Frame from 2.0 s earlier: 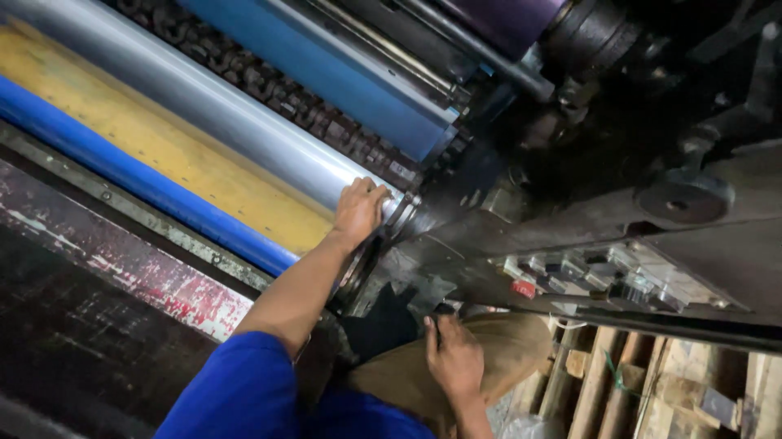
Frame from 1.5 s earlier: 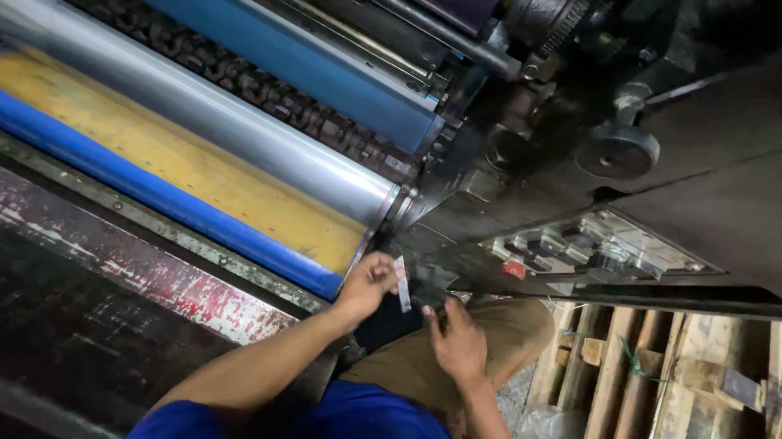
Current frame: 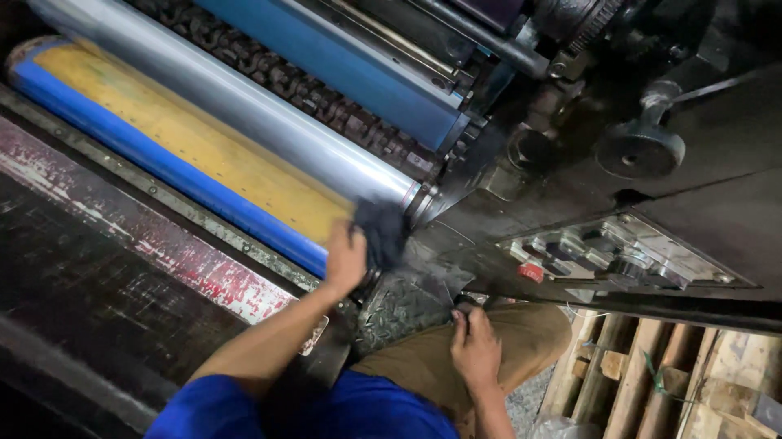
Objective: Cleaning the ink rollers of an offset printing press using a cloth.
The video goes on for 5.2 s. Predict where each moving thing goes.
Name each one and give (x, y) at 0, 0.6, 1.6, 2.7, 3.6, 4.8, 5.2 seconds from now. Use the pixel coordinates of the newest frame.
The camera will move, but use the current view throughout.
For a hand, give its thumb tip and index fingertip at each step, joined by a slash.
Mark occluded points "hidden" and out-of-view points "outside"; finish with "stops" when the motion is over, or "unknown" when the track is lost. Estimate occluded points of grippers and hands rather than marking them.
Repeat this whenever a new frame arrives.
black cleaning cloth: (380, 232) (413, 181) (417, 186) (364, 161) (243, 94) (321, 150) (324, 141)
left hand: (361, 232)/(356, 222) (422, 191)/(421, 175) (411, 192)/(412, 174) (363, 189)/(362, 150) (278, 109)/(246, 84) (344, 178)/(331, 145) (332, 171)/(333, 136)

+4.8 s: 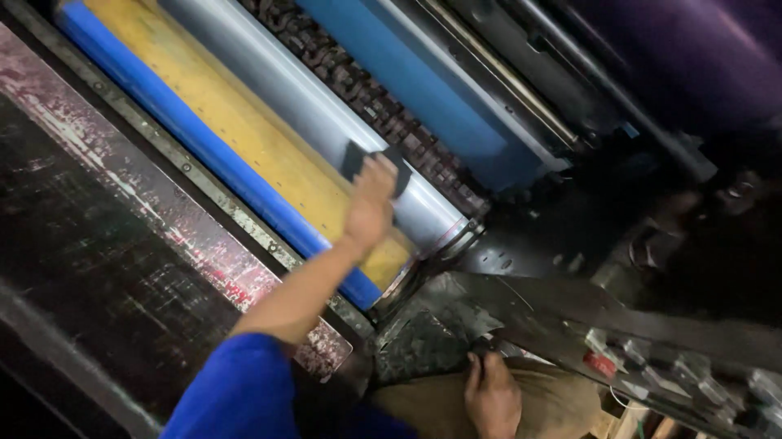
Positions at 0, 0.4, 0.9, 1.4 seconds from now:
black cleaning cloth: (375, 167) (380, 157) (455, 225) (434, 181)
thin metal scraper: (472, 345) (479, 359) (475, 357) (476, 354)
left hand: (390, 200)/(385, 163) (380, 189)/(389, 154) (445, 261)/(465, 229) (447, 214)/(437, 181)
right hand: (473, 357)/(482, 363) (481, 375)/(492, 377) (475, 370)/(486, 377) (476, 366)/(487, 376)

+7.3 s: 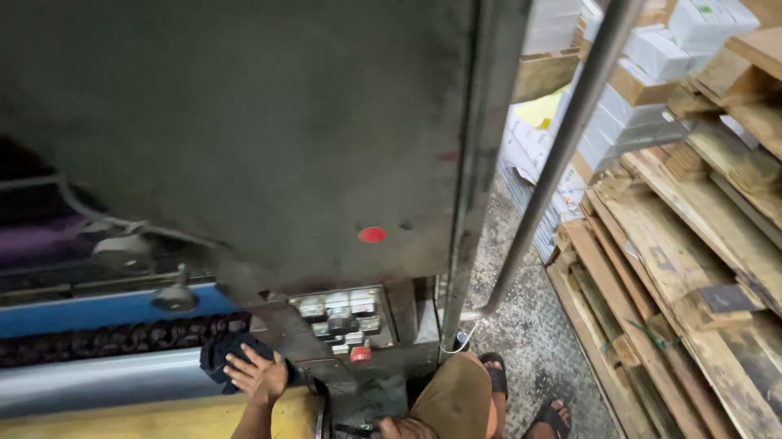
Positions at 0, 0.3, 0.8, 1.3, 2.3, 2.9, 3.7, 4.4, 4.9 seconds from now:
black cleaning cloth: (232, 357) (244, 357) (228, 355) (167, 361) (182, 353) (268, 353) (221, 343) (270, 356) (205, 385)
left hand: (278, 349)/(238, 340) (285, 345)/(242, 344) (277, 347)/(238, 346) (200, 352)/(162, 361) (218, 360)/(190, 350) (278, 380)/(263, 354) (260, 344)/(234, 333) (296, 371)/(279, 346) (211, 379)/(193, 401)

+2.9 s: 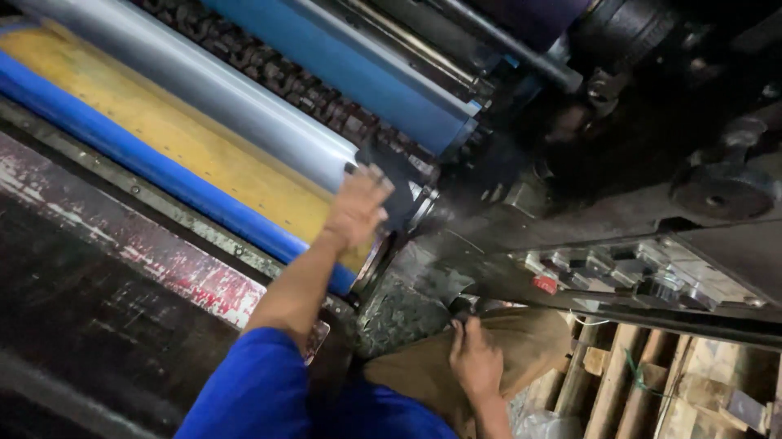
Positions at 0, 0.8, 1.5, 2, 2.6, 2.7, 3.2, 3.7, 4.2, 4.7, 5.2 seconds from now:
black cleaning cloth: (389, 180) (349, 137) (397, 188) (302, 158) (362, 189) (334, 170) (346, 172) (344, 164) stops
left hand: (383, 211)/(383, 178) (383, 166)/(364, 135) (409, 218)/(411, 186) (312, 158)/(283, 163) (379, 169)/(333, 192) (366, 147)/(312, 162) (398, 180)/(360, 149) (401, 175)/(361, 144) stops
right hand: (456, 324)/(466, 323) (458, 325)/(467, 329) (456, 322)/(466, 327) (455, 326)/(465, 328) (457, 326)/(466, 331) (457, 325)/(465, 326) (454, 317)/(465, 323) (458, 315)/(470, 304) (454, 314)/(464, 316) stops

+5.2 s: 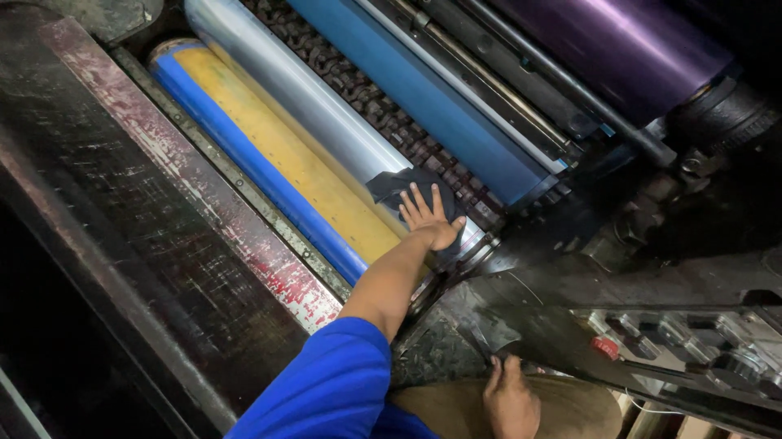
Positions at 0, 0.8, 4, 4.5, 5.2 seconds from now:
black cleaning cloth: (415, 198) (415, 198) hidden (395, 352) (414, 344)
thin metal scraper: (486, 351) (486, 351) outside outside (498, 397)
right hand: (494, 361)/(503, 365) (493, 360)/(503, 362) outside outside (513, 416)/(516, 419)

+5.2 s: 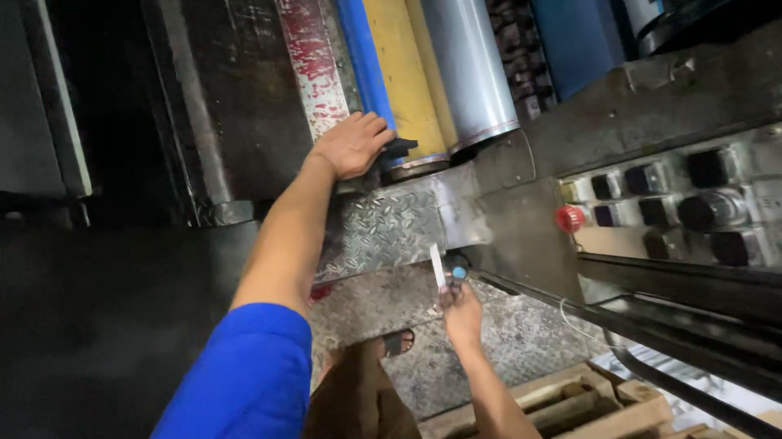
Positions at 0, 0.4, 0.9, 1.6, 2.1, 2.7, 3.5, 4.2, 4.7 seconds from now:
black cleaning cloth: (391, 151) (385, 138) (368, 141) (325, 156) (328, 152) (329, 126) outside outside outside
thin metal scraper: (439, 271) (439, 232) (429, 226) (429, 226) (429, 226) (429, 226) hidden hidden hidden
left hand: (382, 149)/(387, 139) (373, 135)/(373, 118) (335, 134)/(340, 125) (317, 124)/(293, 87) (313, 116)/(294, 86) outside outside outside outside
right hand: (442, 287)/(443, 290) (440, 255)/(446, 249) (365, 153)/(373, 137) (329, 173)/(332, 130) (330, 182)/(325, 131) (337, 170)/(323, 125) outside outside outside

